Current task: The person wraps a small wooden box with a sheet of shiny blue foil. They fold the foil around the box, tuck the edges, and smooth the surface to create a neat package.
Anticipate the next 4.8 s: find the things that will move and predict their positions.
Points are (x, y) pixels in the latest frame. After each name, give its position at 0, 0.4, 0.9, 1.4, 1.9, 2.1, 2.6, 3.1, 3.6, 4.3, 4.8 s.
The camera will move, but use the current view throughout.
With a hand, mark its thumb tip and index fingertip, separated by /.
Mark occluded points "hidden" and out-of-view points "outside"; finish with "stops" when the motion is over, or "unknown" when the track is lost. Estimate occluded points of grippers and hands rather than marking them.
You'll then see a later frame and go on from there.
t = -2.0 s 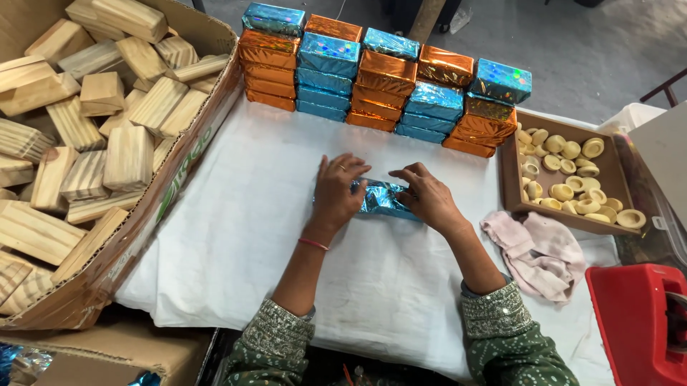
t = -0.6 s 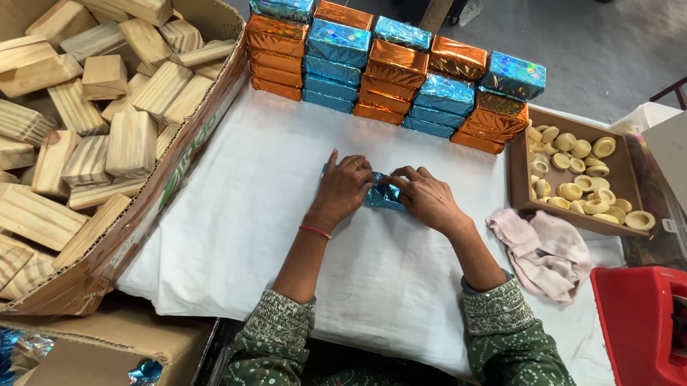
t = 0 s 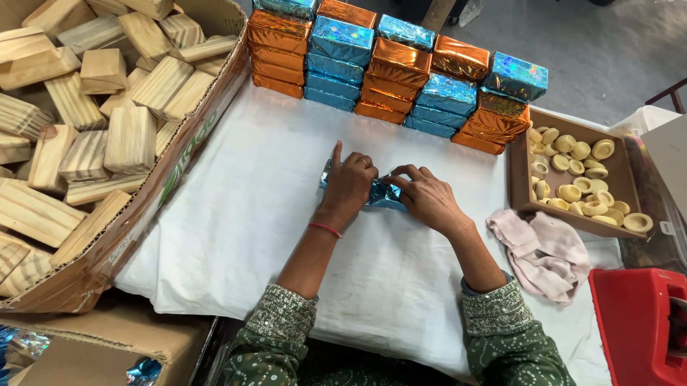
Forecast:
left hand: (367, 176)/(372, 178) (372, 201)/(369, 195) (366, 185)/(367, 185) (359, 175)/(366, 181) (350, 178)/(356, 180) (371, 193)/(371, 191) (372, 193)/(373, 190) (371, 190)/(374, 190) (372, 188)/(371, 184) (337, 181)/(346, 181) (358, 181)/(357, 164)
right hand: (405, 193)/(387, 181) (401, 196)/(385, 181) (399, 193)/(386, 175) (400, 194)/(385, 176) (399, 195)/(382, 187) (398, 196)/(381, 188) (399, 196)/(379, 187) (399, 196)/(384, 172) (380, 192)/(383, 184) stops

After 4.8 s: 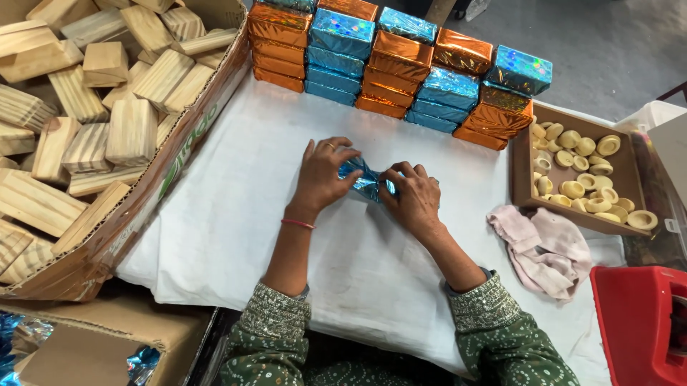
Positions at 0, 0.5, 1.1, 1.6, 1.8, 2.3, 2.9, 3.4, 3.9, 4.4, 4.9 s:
small box wrapped in shiny blue foil: (384, 187) (383, 187) (387, 187) (387, 187) (389, 188) (390, 186) (398, 188) (396, 187) (399, 187) (399, 189) (405, 190)
left hand: (359, 174)/(358, 157) (337, 176)/(345, 180) (363, 168)/(324, 161) (346, 165)/(340, 148) (339, 169)/(351, 167) (345, 176)/(332, 148) (360, 166)/(365, 163) (357, 162)/(363, 161) (349, 166)/(354, 164) (347, 169)/(353, 170) (364, 161)/(371, 164)

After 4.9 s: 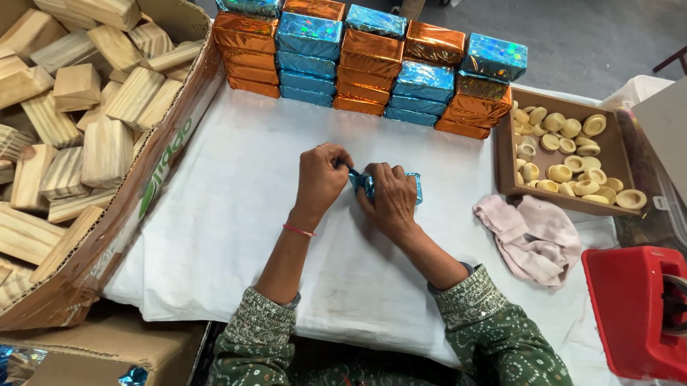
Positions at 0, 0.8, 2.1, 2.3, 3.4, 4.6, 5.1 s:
left hand: (342, 162)/(349, 164) (355, 152)/(361, 153) (372, 153)/(377, 151) (383, 158)/(385, 156) (393, 200)/(359, 161) (380, 187)/(363, 151) (382, 188)/(363, 152)
right hand: (361, 189)/(368, 174) (362, 196)/(373, 168) (365, 197)/(376, 167) (367, 192)/(382, 166) (382, 171)/(384, 163) (386, 166)/(388, 163) (395, 176)/(400, 176)

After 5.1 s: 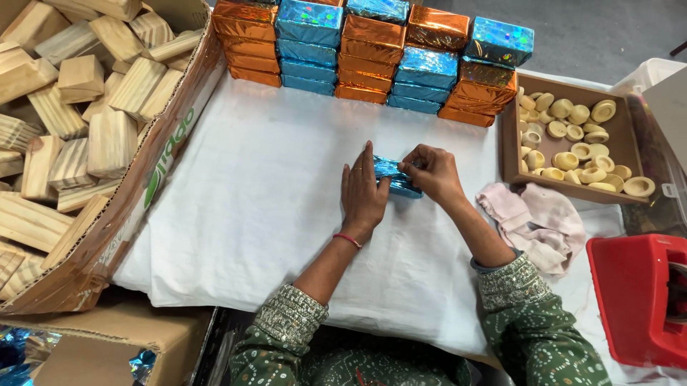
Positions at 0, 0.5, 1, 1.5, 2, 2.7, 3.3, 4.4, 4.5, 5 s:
small box wrapped in shiny blue foil: (394, 178) (395, 179) (400, 180) (405, 180) (400, 179) (405, 185) (402, 183) (407, 186) (408, 185) (413, 186)
left hand: (388, 178)/(367, 142) (387, 180)/(385, 146) (396, 181)/(401, 149) (404, 187)/(404, 161) (360, 154)/(367, 141) (400, 194)/(401, 170) (400, 191)/(402, 170) (393, 163)/(395, 138) (399, 181)/(401, 161) (408, 190)/(407, 162)
right hand: (400, 165)/(406, 165) (403, 171)/(410, 172) (409, 177)/(411, 174) (416, 171)/(419, 162) (411, 179)/(419, 171) (410, 181)/(414, 164) (411, 185)/(408, 175) (413, 190)/(411, 180) (414, 189)/(412, 179) (425, 176)/(437, 162)

